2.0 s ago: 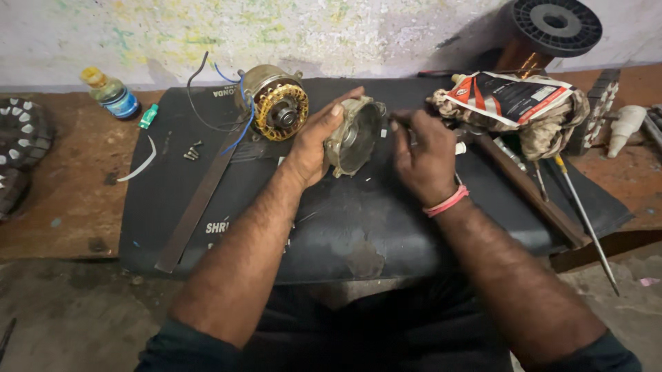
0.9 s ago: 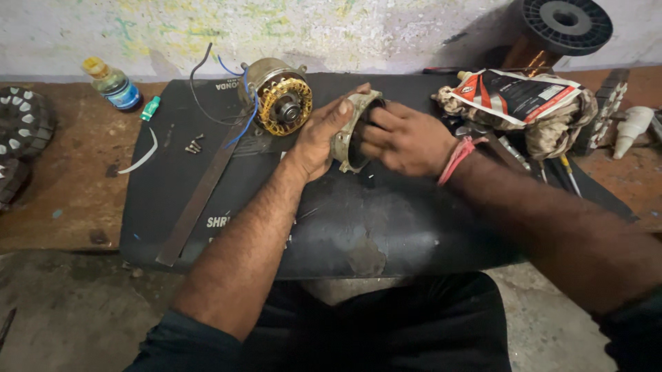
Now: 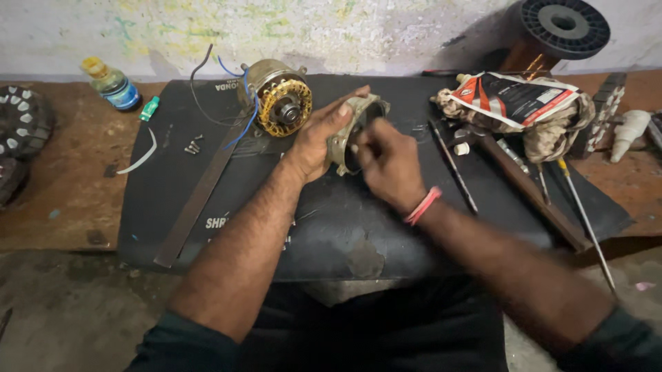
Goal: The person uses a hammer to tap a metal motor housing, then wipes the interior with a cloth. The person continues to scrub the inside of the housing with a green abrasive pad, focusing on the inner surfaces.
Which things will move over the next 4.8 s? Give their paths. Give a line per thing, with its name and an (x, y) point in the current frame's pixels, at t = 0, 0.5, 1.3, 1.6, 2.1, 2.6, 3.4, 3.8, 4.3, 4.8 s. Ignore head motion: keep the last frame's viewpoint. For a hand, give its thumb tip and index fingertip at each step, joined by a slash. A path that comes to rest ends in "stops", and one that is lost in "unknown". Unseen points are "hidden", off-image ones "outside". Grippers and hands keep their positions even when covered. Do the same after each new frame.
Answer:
left hand: (344, 108)/(365, 92) (343, 106)/(364, 93) (344, 108)/(366, 92) (344, 110)/(364, 92) (344, 110)/(364, 92) (343, 108)/(364, 91) (342, 108)/(363, 90) (342, 109)/(364, 91) (343, 134)/(353, 85) (346, 133)/(355, 87)
right hand: (359, 148)/(362, 132) (374, 156)/(368, 150) (365, 144)/(365, 141) (369, 147)/(357, 138) (358, 146)/(364, 131) (363, 141)/(365, 136) (359, 139)/(362, 132) (362, 140)/(365, 136) (361, 142)/(364, 142) (376, 131)/(377, 128)

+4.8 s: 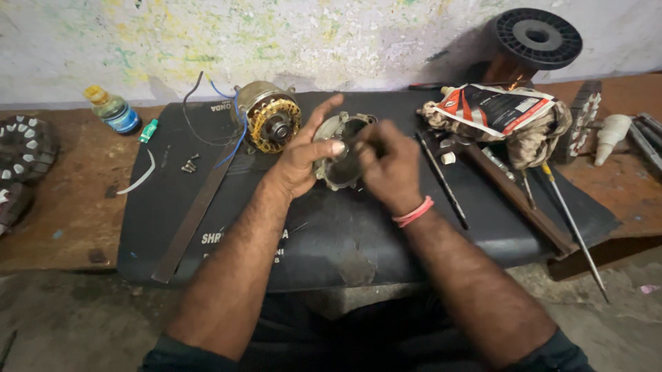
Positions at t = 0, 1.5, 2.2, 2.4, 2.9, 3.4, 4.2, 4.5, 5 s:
green abrasive pad: (355, 145) (356, 128) hidden hidden hidden hidden hidden hidden hidden
right hand: (366, 143)/(367, 141) (346, 152)/(347, 146) (347, 148)/(349, 136) (347, 156)/(348, 139) (344, 147)/(349, 137) (353, 156)/(350, 157) (345, 151)/(346, 134) (343, 151)/(346, 137) (354, 145)/(356, 135)

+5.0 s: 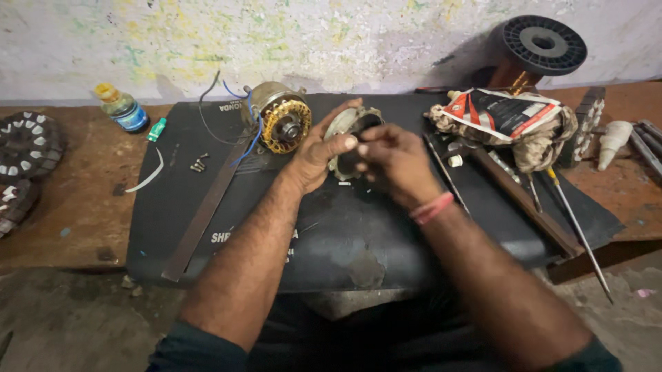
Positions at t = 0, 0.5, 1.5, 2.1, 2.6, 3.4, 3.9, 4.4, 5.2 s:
green abrasive pad: hidden (386, 135) (371, 133) (366, 133) (369, 126) (368, 136) stops
right hand: (364, 148)/(365, 138) (389, 151)/(386, 143) (360, 158)/(360, 156) (349, 157)/(352, 149) (357, 156)/(356, 152) (357, 153)/(364, 149) (357, 155)/(360, 151) (351, 155)/(353, 151) (351, 151)/(351, 153)

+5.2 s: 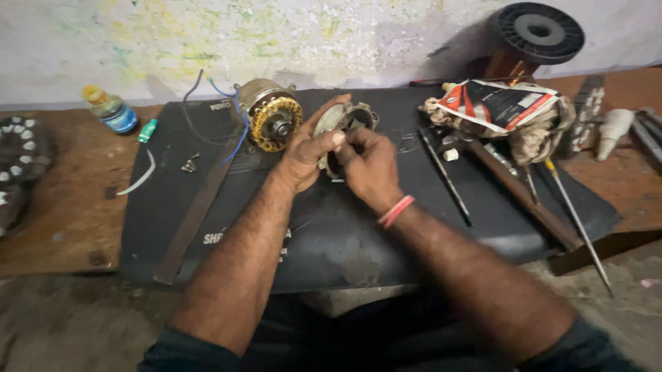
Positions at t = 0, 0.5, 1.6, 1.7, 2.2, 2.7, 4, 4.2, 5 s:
right hand: (342, 143)/(342, 145) (337, 144)/(341, 132) (353, 145)/(348, 143) (346, 139)/(343, 134) (359, 152)/(346, 138) (341, 146)/(341, 133) (355, 141)/(355, 139) (340, 153)/(344, 146) (343, 131)/(344, 131)

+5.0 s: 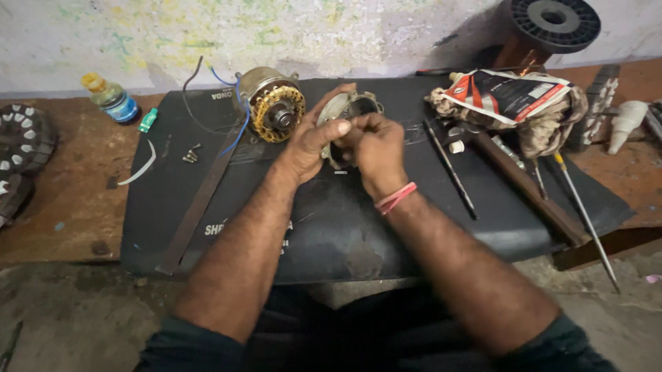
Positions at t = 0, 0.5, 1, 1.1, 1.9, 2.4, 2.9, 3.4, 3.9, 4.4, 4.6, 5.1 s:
round metal motor housing cover: (349, 129) (348, 130) (349, 128) (347, 129) (353, 124) (343, 129) (354, 125) (356, 131) (360, 134) (362, 128) (363, 132) (362, 133)
green abrasive pad: (357, 110) (358, 110) (358, 109) (354, 112) (352, 109) (350, 108) (392, 123) (374, 134) (403, 116) (399, 119) (370, 131) (374, 124)
left hand: (343, 126)/(353, 87) (342, 128)/(351, 88) (342, 127)/(351, 87) (341, 126)/(350, 86) (344, 126)/(354, 85) (343, 127)/(351, 88) (344, 124)/(358, 87) (342, 109)/(359, 85) (354, 120)/(364, 97) (358, 132)/(362, 86) (356, 126)/(364, 89) (356, 133)/(369, 91)
right hand: (346, 125)/(347, 125) (348, 143)/(345, 140) (349, 152)/(341, 141) (353, 142)/(349, 133) (351, 127)/(352, 126) (356, 137)/(357, 135) (393, 116)/(398, 117) (376, 149)/(381, 130) (371, 148)/(364, 127) (386, 128)/(393, 125) (371, 141)/(375, 137) (356, 144)/(357, 140)

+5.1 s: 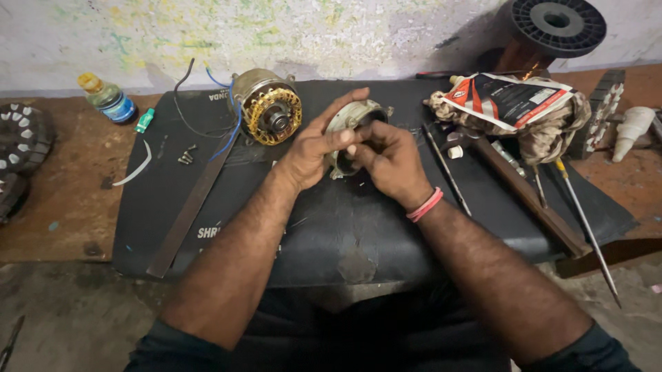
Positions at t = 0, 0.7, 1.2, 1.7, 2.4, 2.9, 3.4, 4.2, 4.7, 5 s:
green abrasive pad: (368, 127) (375, 118) (369, 111) hidden hidden hidden hidden (392, 129) (376, 146) (373, 145)
left hand: (348, 137)/(363, 94) (346, 141)/(358, 96) (347, 138)/(358, 96) (350, 140)/(360, 96) (349, 141)/(357, 98) (351, 141)/(360, 97) (351, 139)/(358, 96) (341, 113)/(361, 102) (358, 143)/(354, 92) (360, 132)/(355, 81)
right hand: (350, 147)/(351, 143) (345, 153)/(343, 138) (366, 162)/(351, 140) (355, 147)/(354, 135) (361, 157)/(352, 140) (352, 147)/(354, 140) (354, 138)/(353, 142) (392, 139)/(403, 134) (373, 157)/(373, 154) (377, 156)/(381, 151)

